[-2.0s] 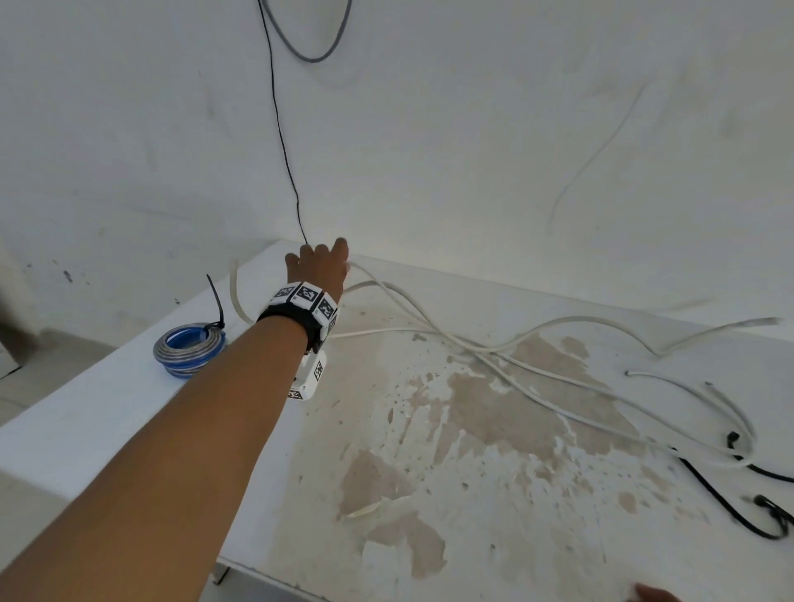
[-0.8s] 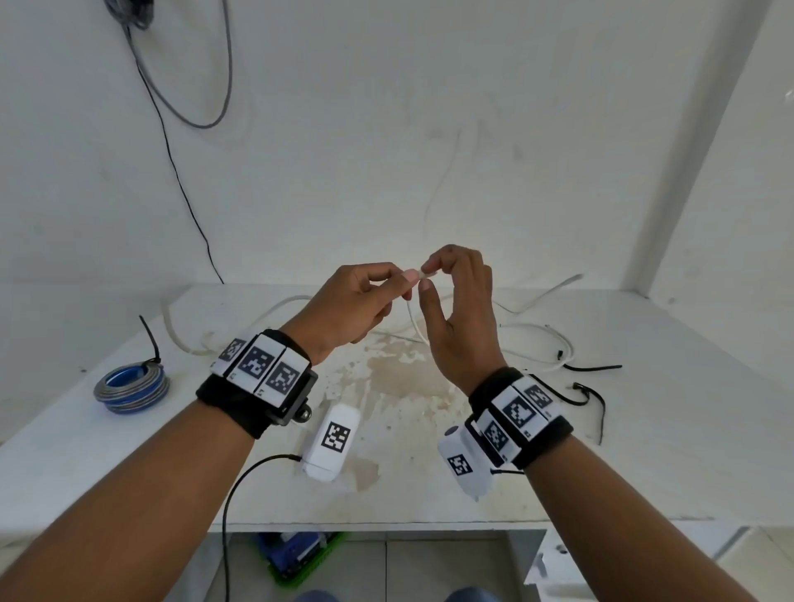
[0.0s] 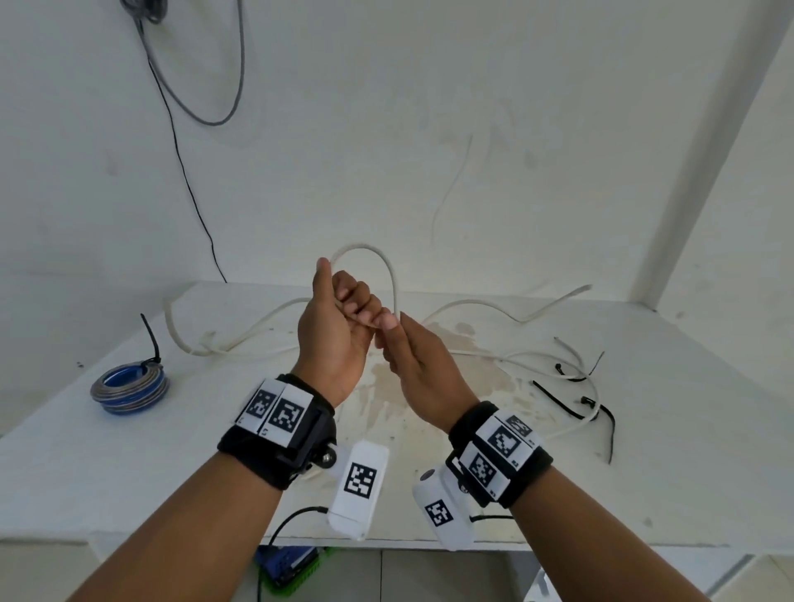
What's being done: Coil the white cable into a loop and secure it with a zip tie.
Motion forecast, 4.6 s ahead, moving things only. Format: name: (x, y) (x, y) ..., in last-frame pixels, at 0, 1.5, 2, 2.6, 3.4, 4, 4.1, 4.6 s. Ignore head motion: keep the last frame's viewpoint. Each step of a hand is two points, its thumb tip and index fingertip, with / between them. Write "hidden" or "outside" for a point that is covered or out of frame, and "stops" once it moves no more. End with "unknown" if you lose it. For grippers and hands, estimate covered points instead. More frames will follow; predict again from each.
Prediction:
white cable: (395, 292) (362, 348) (374, 360) (381, 371) (349, 362) (353, 365) (358, 375) (373, 393)
left hand: (327, 261)/(341, 299) (345, 307)/(376, 312) (377, 323)/(406, 346) (374, 361)/(395, 385) (326, 335)/(355, 336) (346, 334)/(378, 339) (355, 343)/(388, 357) (371, 375)/(393, 397)
right hand: (388, 315)/(387, 350) (370, 356)/(373, 393) (388, 384)/(434, 395) (394, 346)/(407, 346) (367, 374)/(354, 360) (388, 378)/(402, 386) (397, 368)/(412, 373) (378, 361)/(388, 361)

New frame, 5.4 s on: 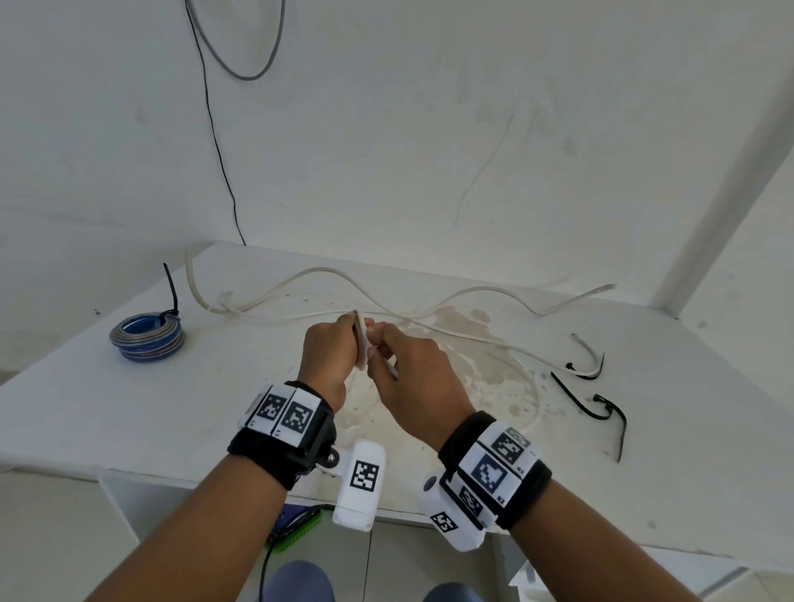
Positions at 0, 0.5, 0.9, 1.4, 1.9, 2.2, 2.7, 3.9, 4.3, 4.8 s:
white cable: (361, 341) (357, 339) (360, 332) (364, 350) (379, 355) (365, 346) (367, 357) (352, 339) (360, 346) (350, 353)
left hand: (357, 321)/(379, 331) (347, 314)/(371, 320) (353, 309)/(377, 310) (360, 325)/(394, 351) (369, 327)/(399, 369) (352, 320)/(380, 356) (355, 326)/(388, 362) (334, 316)/(370, 326) (352, 309)/(378, 327) (342, 310)/(367, 326)
right hand: (372, 346)/(366, 343) (366, 368)/(369, 375) (372, 358)/(385, 379) (402, 356)/(433, 358) (390, 330)/(410, 332) (384, 325)/(384, 337) (430, 314)/(416, 331) (352, 358)/(364, 386) (359, 363)/(367, 391) (389, 376)/(405, 378)

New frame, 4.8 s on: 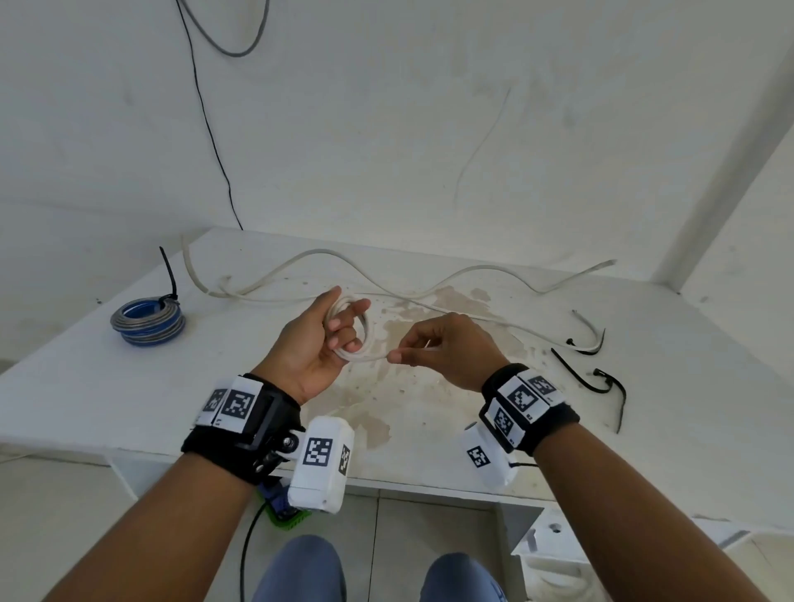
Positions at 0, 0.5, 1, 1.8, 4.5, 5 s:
white cable: (349, 331) (354, 357) (360, 360) (373, 334) hidden hidden
left hand: (339, 289)/(365, 304) (363, 322)/(370, 357) (365, 291)/(372, 361) (362, 297)/(385, 335) unknown
right hand: (388, 353)/(404, 356) (389, 353)/(399, 344) (374, 336)/(383, 326) (386, 299)/(391, 322) unknown

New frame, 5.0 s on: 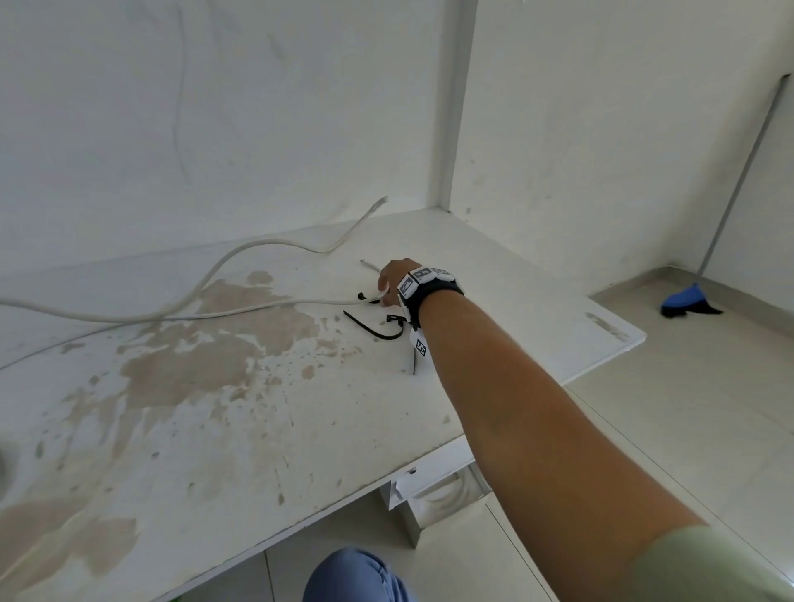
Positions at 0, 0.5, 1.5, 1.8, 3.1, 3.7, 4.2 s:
white cable: hidden hidden hidden (33, 453) (18, 444) (30, 447) (19, 460)
black zip tie: hidden hidden hidden (279, 306) (4, 390) (45, 418) (38, 424)

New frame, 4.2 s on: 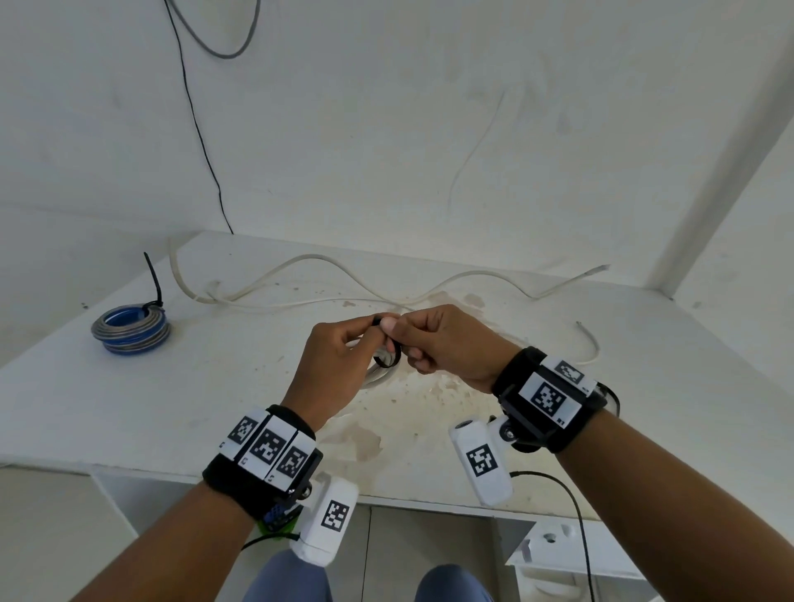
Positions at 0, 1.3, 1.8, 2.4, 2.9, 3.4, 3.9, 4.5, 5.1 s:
white cable: (378, 364) (378, 393) (368, 386) (385, 392) (390, 384) (366, 383) (390, 383) (378, 390) (384, 380)
left hand: (380, 326)/(389, 353) (380, 345)/(408, 356) (366, 342)/(380, 362) (383, 346)/(381, 378) (390, 342)/(379, 370) (361, 338)/(378, 351) (380, 336)/(385, 359) (369, 344)/(384, 363) (376, 335)/(384, 352)
right hand: (385, 319)/(391, 352) (394, 311)/(393, 330) (391, 315)/(397, 323) (395, 308)/(405, 317) (397, 310)/(410, 324) (394, 297)/(406, 310) (394, 296)/(408, 313) (379, 324)/(382, 336) (385, 320)/(387, 335)

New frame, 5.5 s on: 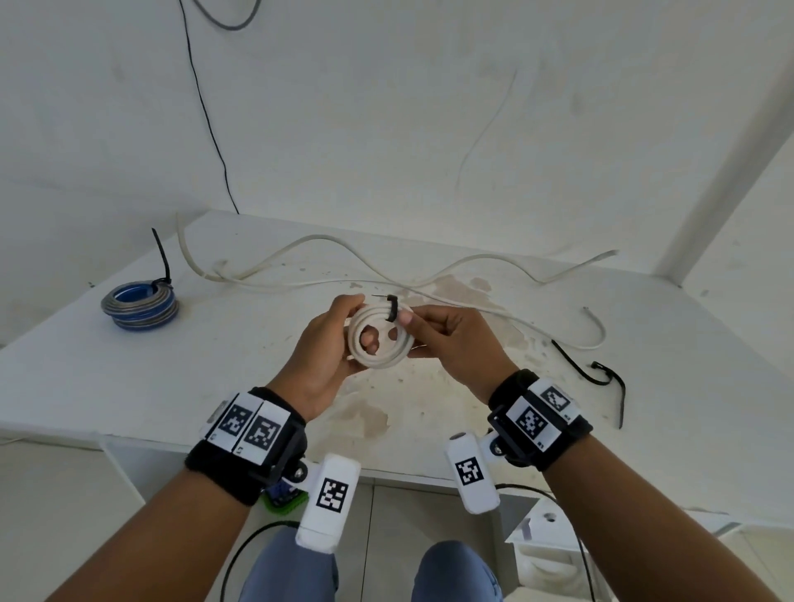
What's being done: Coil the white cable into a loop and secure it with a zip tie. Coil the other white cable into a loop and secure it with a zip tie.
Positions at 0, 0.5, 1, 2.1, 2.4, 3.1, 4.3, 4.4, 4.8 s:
white cable: (378, 334) (309, 331) (132, 353) (119, 346) stops
black zip tie: (392, 308) (301, 285) (139, 319) hidden hidden hidden (151, 311) stops
white cable: (428, 295) (428, 295) (428, 295) (428, 295) (428, 295) (449, 299) (415, 261) (430, 257) (419, 274)
left hand: (363, 299)/(382, 319) (335, 349)/(330, 338) (142, 371)/(141, 348) (234, 295)/(232, 283) (237, 270)/(247, 267) (332, 181)/(323, 184) (360, 222)/(367, 210) (371, 225)/(362, 201) (438, 271)/(424, 258)
right hand: (404, 314)/(395, 319) (409, 380)/(399, 361) (468, 466)/(459, 422) unknown

